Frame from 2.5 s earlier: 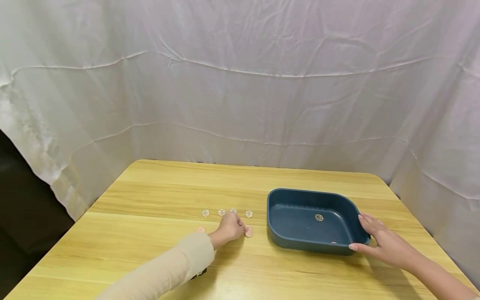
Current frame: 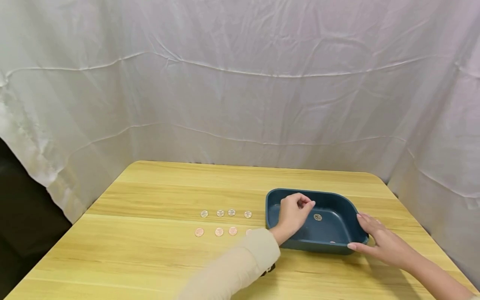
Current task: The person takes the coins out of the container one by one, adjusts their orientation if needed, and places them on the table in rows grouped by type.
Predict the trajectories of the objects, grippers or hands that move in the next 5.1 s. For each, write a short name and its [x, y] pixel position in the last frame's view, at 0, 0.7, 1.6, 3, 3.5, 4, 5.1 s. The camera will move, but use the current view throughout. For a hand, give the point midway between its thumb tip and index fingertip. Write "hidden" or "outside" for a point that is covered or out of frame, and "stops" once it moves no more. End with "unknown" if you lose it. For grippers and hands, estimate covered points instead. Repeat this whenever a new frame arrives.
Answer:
silver coin: [317, 217] hidden hidden [325, 227] [323, 227] [321, 228] [314, 221]
left hand: [315, 203] [328, 208] unknown

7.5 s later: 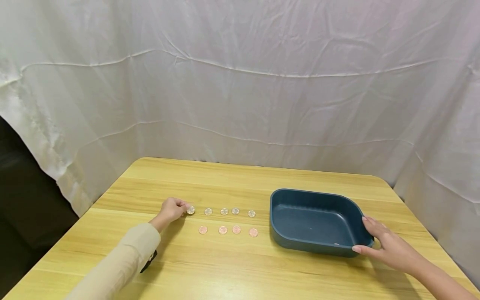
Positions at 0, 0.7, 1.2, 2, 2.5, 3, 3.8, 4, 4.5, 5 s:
left hand: [189, 210] [189, 211] [187, 205] [235, 198] [266, 204] [303, 215] [315, 239] [314, 240] [319, 242] [328, 241]

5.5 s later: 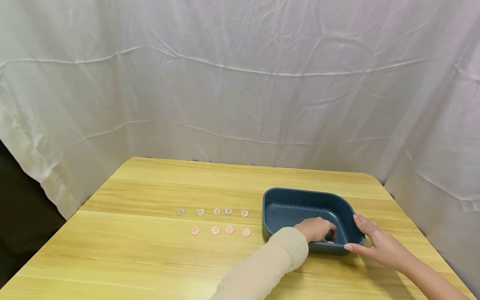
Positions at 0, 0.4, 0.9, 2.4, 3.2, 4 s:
copper coin: [330, 242] [330, 243] [324, 241] [301, 231] [247, 227] [191, 222]
left hand: [333, 243] [332, 243] [323, 239] [298, 229] [245, 225] [188, 223]

